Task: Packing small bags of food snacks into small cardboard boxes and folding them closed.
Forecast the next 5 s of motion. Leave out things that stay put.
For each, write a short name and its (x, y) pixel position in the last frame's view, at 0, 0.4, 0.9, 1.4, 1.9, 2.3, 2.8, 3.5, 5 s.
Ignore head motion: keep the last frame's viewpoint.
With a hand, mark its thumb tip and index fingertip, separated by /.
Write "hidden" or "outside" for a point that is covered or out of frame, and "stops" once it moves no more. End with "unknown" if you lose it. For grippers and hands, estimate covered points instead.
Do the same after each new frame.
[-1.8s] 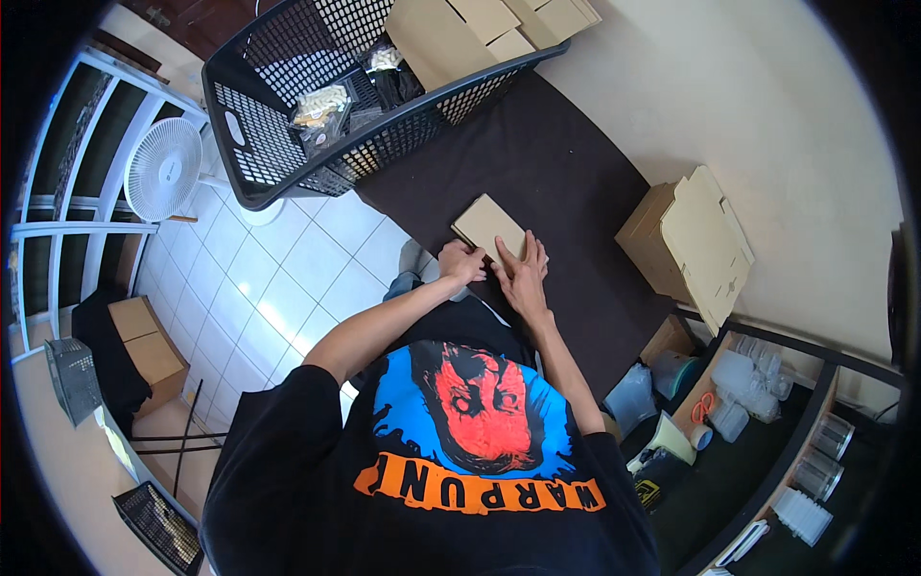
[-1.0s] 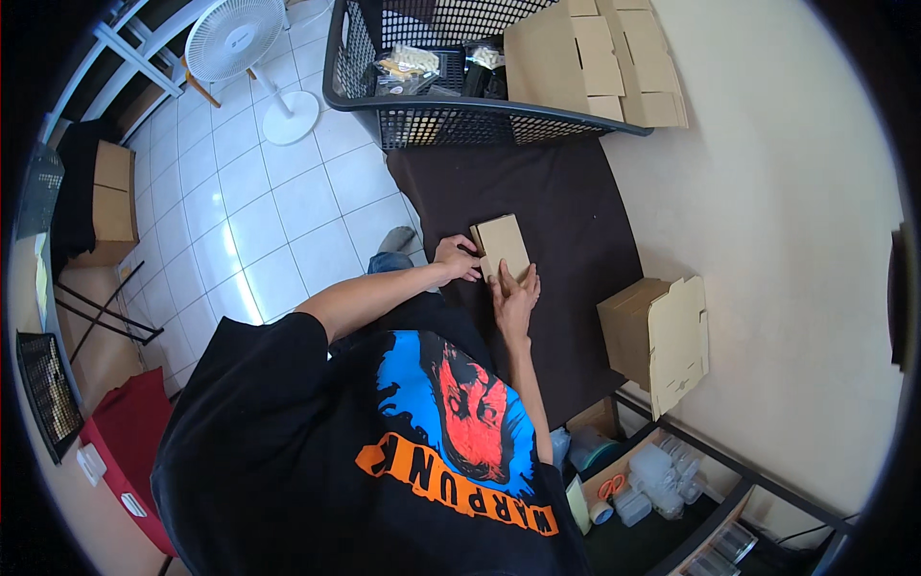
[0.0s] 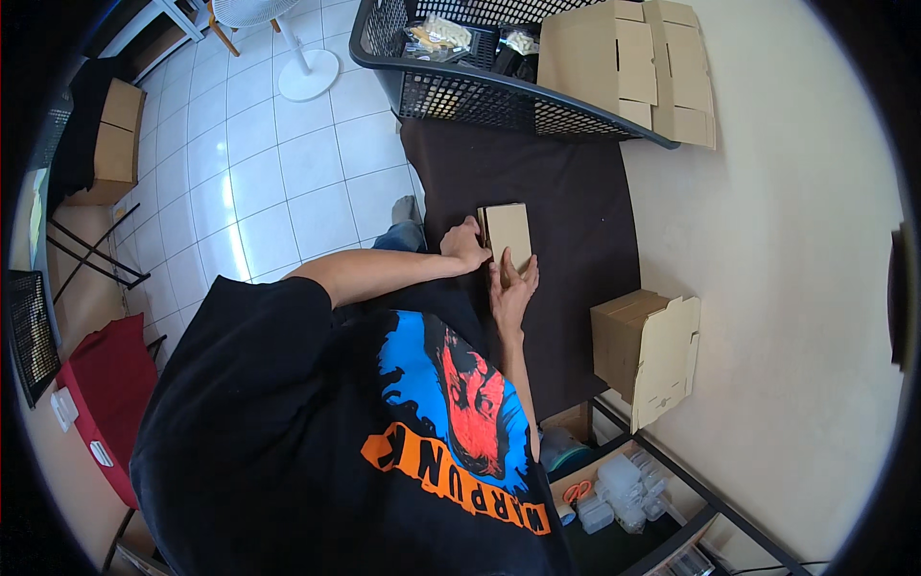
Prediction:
small folded cardboard box: (507, 239) (507, 235) (505, 234) (508, 235) (505, 244) (513, 243) (522, 254) (521, 260) (536, 272)
left hand: (487, 248)/(475, 233) (483, 242)/(484, 195) (478, 243)/(484, 192) (487, 241)/(486, 195) (495, 214)/(489, 196) (494, 210)/(485, 207) (518, 225)/(537, 211) (538, 238)/(548, 214) (517, 250)/(521, 222)
right hand: (494, 266)/(507, 248) (487, 271)/(501, 249) (482, 271)/(496, 244) (484, 268)/(492, 245) (483, 265)/(493, 238) (479, 249)/(502, 219) (483, 273)/(500, 247) (501, 283)/(519, 281) (528, 296)/(538, 307)

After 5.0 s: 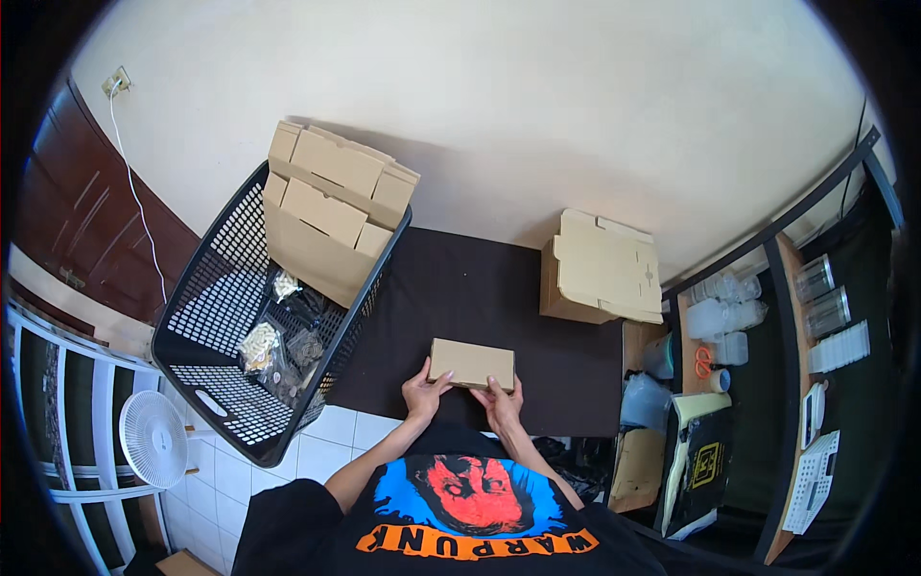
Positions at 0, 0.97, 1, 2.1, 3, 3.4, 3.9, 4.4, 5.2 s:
small folded cardboard box: (472, 364) (504, 255) stops
flat die-cut cardboard box blank: (609, 265) (609, 265) (609, 265) (609, 265) (609, 265) (601, 263) (596, 262) (609, 253) (446, 357)
left hand: (449, 373)/(431, 355) (361, 434)/(352, 432) (361, 433)/(351, 431) (219, 399)/(206, 382) (233, 406)/(225, 403) (253, 396)/(218, 394) (514, 381)/(495, 357) (493, 379)/(480, 363) (403, 361)/(404, 355)
right hand: (492, 376)/(508, 365) (481, 259)/(461, 257) (482, 261)/(466, 257) (374, 265)/(385, 232) (383, 232)/(389, 231) (562, 301)/(567, 288) (571, 291)/(569, 288) (589, 283)/(588, 275) (510, 377)/(523, 370)

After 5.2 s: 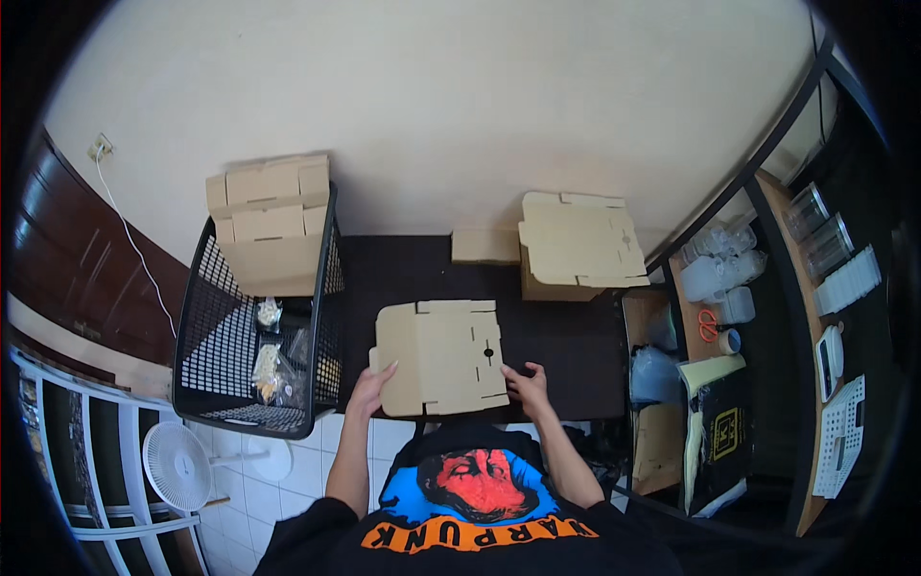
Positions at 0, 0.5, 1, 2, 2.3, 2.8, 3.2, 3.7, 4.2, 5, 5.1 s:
left hand: (396, 366)/(397, 360) (467, 402)/(465, 362) (467, 403)/(474, 365) unknown
right hand: (505, 369)/(519, 361) (493, 381)/(500, 378) (484, 391)/(493, 378) (451, 361)/(472, 337) (448, 364)/(467, 341) (450, 406)/(459, 380) (477, 410)/(486, 385) (483, 396)/(490, 371) (464, 408)/(480, 386) (471, 385)/(480, 371) (478, 379)/(483, 371)

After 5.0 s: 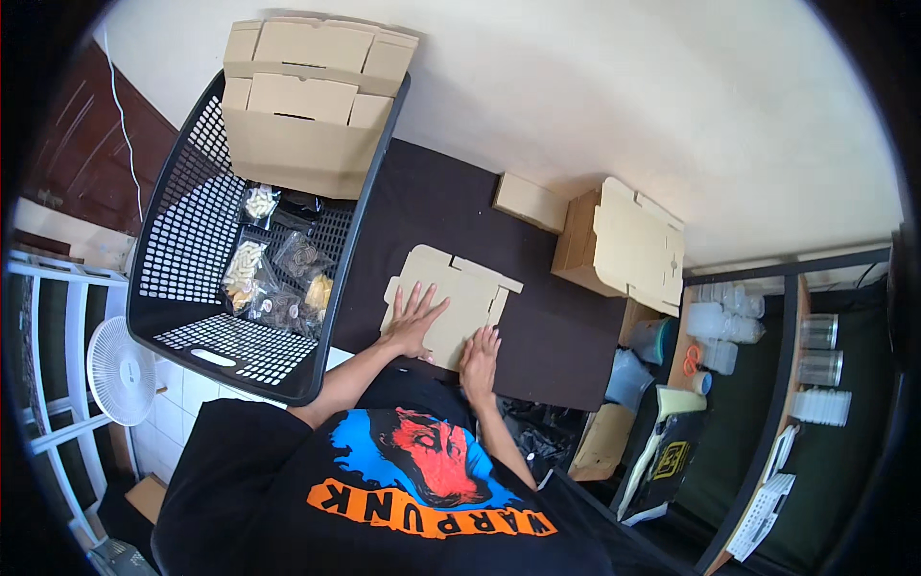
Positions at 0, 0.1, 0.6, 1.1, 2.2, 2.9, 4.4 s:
right hand: (472, 341)/(484, 327) (480, 336)/(486, 327) (489, 322)/(498, 321) (463, 356)/(478, 337) (458, 365)/(472, 345) (469, 335)/(481, 314) (456, 375)/(462, 338)

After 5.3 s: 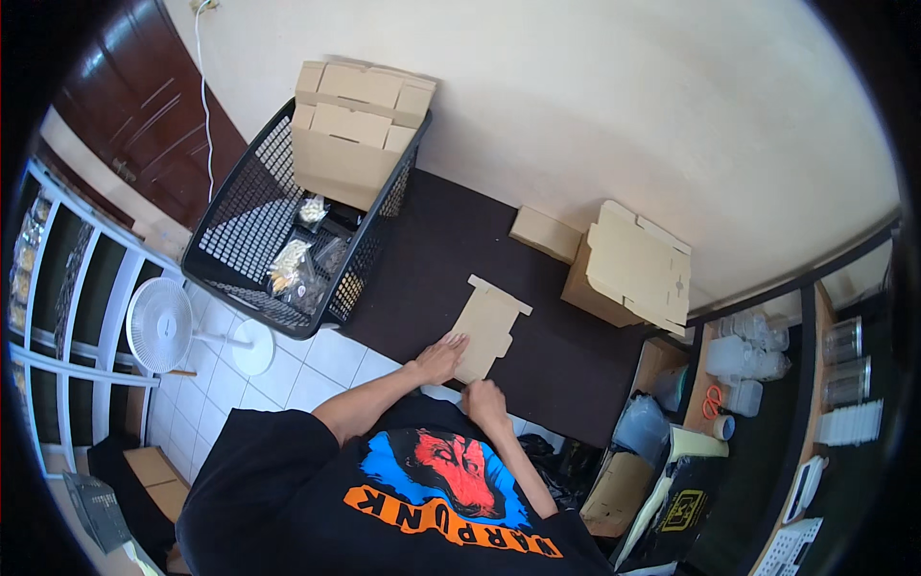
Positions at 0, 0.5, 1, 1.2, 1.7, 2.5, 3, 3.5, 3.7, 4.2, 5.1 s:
left hand: (461, 361)/(464, 334) (440, 370)/(453, 349) (444, 383)/(450, 356) (444, 388)/(450, 361) (444, 385)/(451, 355) (444, 384)/(450, 358) (465, 341)/(454, 326) (442, 341)/(423, 302) (433, 337)/(410, 289) (435, 344)/(408, 288) (428, 351)/(425, 303)
right hand: (468, 397)/(475, 386) (456, 359)/(461, 334) (475, 311)/(482, 292) (470, 321)/(478, 300) (452, 357)/(454, 341) (453, 376)/(458, 360) (485, 350)/(506, 340) (452, 347)/(467, 335) (448, 349)/(453, 329) (468, 312)/(474, 291) (463, 336)/(467, 324)

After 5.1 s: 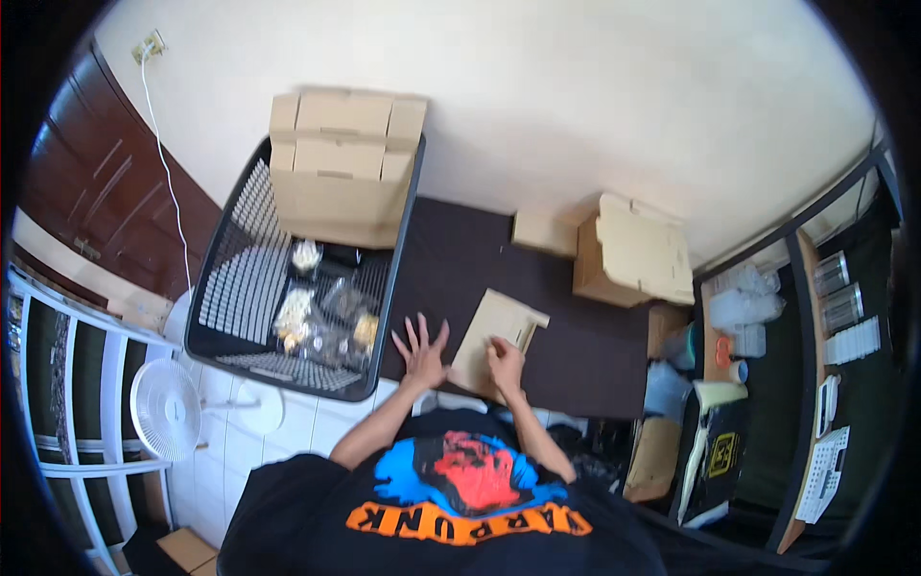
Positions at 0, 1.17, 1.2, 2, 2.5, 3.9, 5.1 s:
left hand: (458, 374)/(445, 327) (462, 374)/(461, 353) (461, 371)/(460, 352) (455, 366)/(471, 323) (476, 367)/(487, 338) (469, 378)/(478, 323) (473, 374)/(472, 335)
right hand: (489, 351)/(489, 339) (470, 303)/(471, 297) (472, 300)/(473, 293) (470, 312)/(478, 279) (492, 303)/(498, 287) (490, 352)/(500, 337) (484, 357)/(504, 320)

